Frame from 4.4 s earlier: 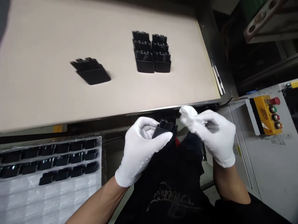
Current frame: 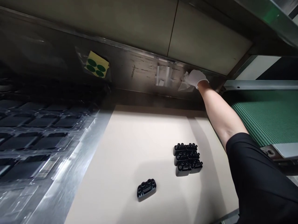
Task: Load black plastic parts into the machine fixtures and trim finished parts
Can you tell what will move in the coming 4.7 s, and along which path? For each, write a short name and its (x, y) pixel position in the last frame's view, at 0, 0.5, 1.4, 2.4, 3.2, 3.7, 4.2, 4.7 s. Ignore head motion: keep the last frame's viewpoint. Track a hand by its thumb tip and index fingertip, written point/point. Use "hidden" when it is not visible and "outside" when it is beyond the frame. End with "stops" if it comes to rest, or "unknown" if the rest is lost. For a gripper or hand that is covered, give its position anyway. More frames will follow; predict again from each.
black plastic part: (147, 190) (147, 190) (145, 190) outside outside outside outside outside

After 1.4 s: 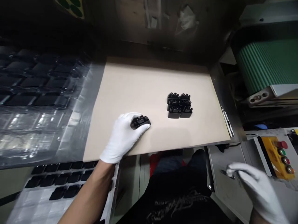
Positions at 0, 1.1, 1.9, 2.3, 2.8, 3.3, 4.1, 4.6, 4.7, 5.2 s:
black plastic part: hidden (71, 197) (71, 197) (71, 197) (71, 197) (71, 197) (48, 201) (55, 191) (52, 194) outside
black plastic part: (141, 122) (164, 162) (160, 158) (159, 168) (162, 170) (182, 164) (161, 166) (162, 163) (160, 165) (157, 166)
black air gun with thin nozzle: (233, 174) hidden (195, 182) (206, 184) (243, 167) hidden hidden hidden hidden hidden
left hand: (150, 122)/(145, 120) (173, 174)/(166, 169) (162, 166)/(160, 161) (163, 182)/(166, 172) (174, 181)/(170, 171) (183, 180)/(174, 170) (68, 192)/(65, 190) (64, 192)/(44, 200) (65, 188)/(43, 199) outside

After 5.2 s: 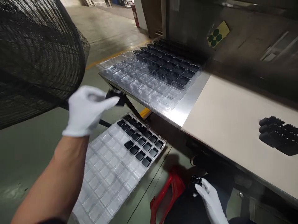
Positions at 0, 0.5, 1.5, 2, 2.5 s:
black plastic part: (115, 98) (144, 62) hidden hidden hidden
black plastic part: (196, 183) (209, 182) (135, 140) (123, 141) (125, 145)
left hand: (119, 99)/(105, 95) (146, 47)/(138, 61) (140, 143)/(138, 142) (126, 136)/(123, 138) (141, 141)/(139, 141)
right hand: (196, 184)/(193, 183) (208, 181)/(205, 179) (181, 180)/(180, 177) (220, 199)/(218, 194) (230, 209)/(223, 203)

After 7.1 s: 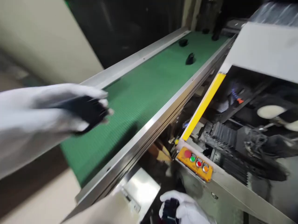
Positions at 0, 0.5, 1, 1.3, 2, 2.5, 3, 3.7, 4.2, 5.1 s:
black plastic part: (171, 210) outside outside outside outside outside outside outside outside outside
right hand: (173, 220)/(158, 206) outside outside outside outside outside outside outside outside outside

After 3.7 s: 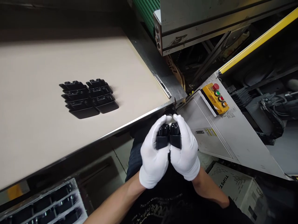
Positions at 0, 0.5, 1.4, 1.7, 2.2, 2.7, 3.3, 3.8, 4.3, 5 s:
black plastic part: (162, 136) (161, 127) (147, 153) (147, 153) (149, 149) (151, 146) (150, 148) (142, 154) (137, 154) outside
black plastic part: (176, 136) (169, 126) (168, 153) (169, 151) (171, 148) (159, 149) (163, 139) (157, 149) (158, 148) (133, 104)
left hand: (172, 137)/(166, 118) (165, 132)/(166, 116) (157, 164)/(152, 139) (155, 163)/(151, 138) (160, 156)/(152, 136) (153, 146)/(151, 136) (152, 152)/(156, 138) (130, 142)/(148, 145) (131, 141)/(142, 146) (18, 130)/outside
right hand: (169, 138)/(179, 114) (168, 130)/(167, 115) (156, 158)/(168, 136) (158, 154)/(168, 136) (165, 148)/(169, 132) (165, 144)/(154, 135) (163, 141)/(155, 135) (158, 153)/(153, 142) (156, 164)/(153, 138) (133, 102)/(134, 90)

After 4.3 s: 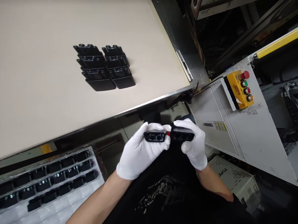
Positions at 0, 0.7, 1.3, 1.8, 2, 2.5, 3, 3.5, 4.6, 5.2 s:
black plastic part: (155, 136) (16, 79) (81, 36) stops
black plastic part: (182, 134) (162, 80) (108, 38) stops
black plastic part: hidden hidden hidden hidden hidden outside outside outside (282, 100) outside
black plastic part: hidden hidden hidden hidden hidden outside outside outside (273, 119) (8, 85)
left hand: (151, 122)/(162, 129) (36, 88)/(11, 53) (71, 18)/(83, 20) outside/(48, 8) unknown
right hand: (181, 151)/(174, 123) (158, 77)/(158, 63) (104, 35)/(91, 22) (159, 64)/(159, 62) (233, 119)/(222, 119) outside outside outside (255, 117)/(247, 118) (15, 97)/(31, 87)

